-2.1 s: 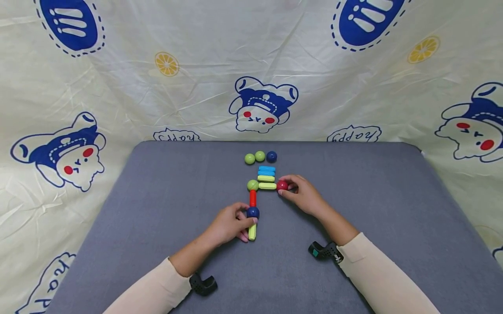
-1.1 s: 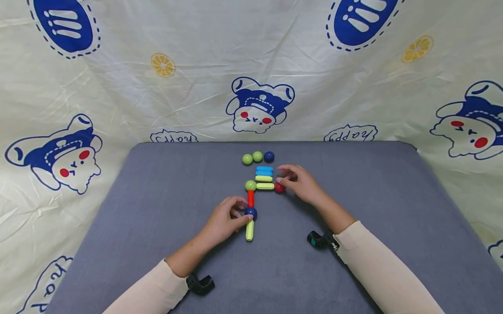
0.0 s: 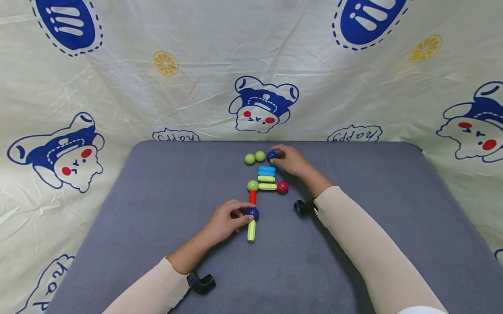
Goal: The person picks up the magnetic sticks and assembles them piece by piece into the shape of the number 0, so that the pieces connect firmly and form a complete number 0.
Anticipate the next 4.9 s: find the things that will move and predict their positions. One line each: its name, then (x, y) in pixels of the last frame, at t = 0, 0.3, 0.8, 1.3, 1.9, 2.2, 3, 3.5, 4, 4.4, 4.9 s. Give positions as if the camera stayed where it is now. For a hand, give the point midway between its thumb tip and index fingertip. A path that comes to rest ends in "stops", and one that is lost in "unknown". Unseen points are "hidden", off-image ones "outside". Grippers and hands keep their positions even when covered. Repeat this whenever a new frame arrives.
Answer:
dark blue magnetic ball: (272, 156) (272, 157) (275, 156) (273, 170) (265, 211) (258, 235) (252, 251) stops
right hand: (280, 155) (279, 156) (282, 156) (280, 170) (272, 211) (265, 234) (260, 249) stops

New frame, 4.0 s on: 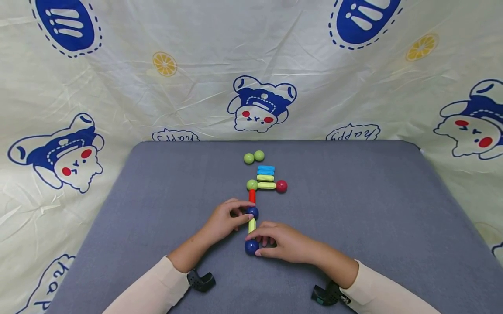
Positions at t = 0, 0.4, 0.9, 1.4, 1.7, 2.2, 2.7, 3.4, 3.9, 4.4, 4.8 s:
yellow-green magnetic stick: (266, 178) (266, 178) (266, 178) (266, 178) (266, 178) (266, 178) (266, 178) (265, 178) (264, 177) (270, 172) (274, 196)
left hand: (263, 210) (263, 210) (263, 210) (259, 219) (258, 229) (263, 241) (263, 243) (263, 243) (263, 243) (263, 239) (262, 237)
right hand: (259, 244) (259, 244) (259, 245) (259, 245) (261, 241) (275, 201) (279, 176) (274, 177) (274, 176) (280, 173) (283, 196)

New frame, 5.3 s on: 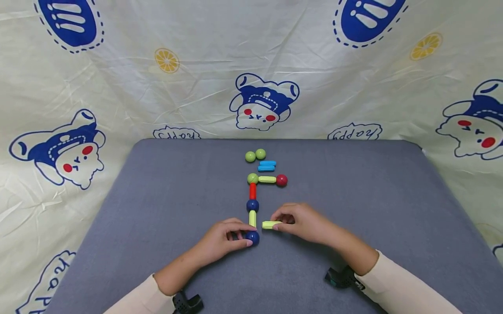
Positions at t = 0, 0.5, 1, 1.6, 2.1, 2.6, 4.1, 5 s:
yellow-green magnetic stick: (272, 225) (271, 244) (269, 244) (269, 240) stops
right hand: (281, 224) (279, 243) (277, 243) (277, 238) (277, 235) (279, 229) (283, 166) (271, 154)

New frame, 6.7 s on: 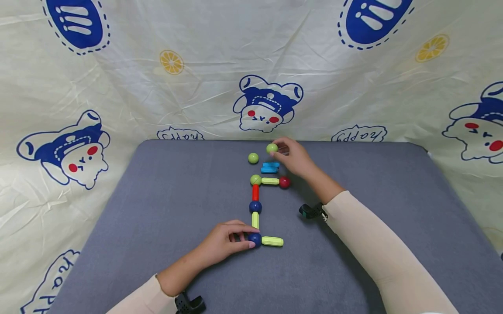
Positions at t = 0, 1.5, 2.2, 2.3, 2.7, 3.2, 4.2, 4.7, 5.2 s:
green magnetic ball: (272, 149) (287, 205) (294, 238) (292, 239) stops
left hand: (266, 237) (266, 236) (265, 235) (265, 235) (264, 235) (265, 236) (262, 208) (266, 177) (269, 168)
right hand: (280, 149) (295, 206) (301, 237) stops

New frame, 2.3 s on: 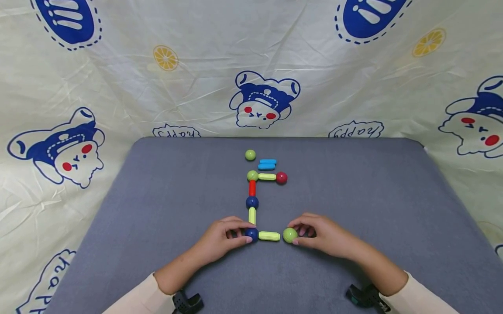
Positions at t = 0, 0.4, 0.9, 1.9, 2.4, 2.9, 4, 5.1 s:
left hand: (262, 232) (262, 232) (262, 232) (259, 205) (263, 173) (267, 165) (275, 167) (275, 166)

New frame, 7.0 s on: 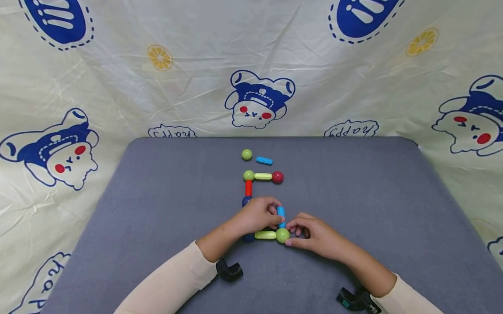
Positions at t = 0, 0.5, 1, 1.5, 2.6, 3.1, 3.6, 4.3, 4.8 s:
left hand: (291, 213) (291, 213) (291, 213) (287, 204) (258, 155) (254, 152) stops

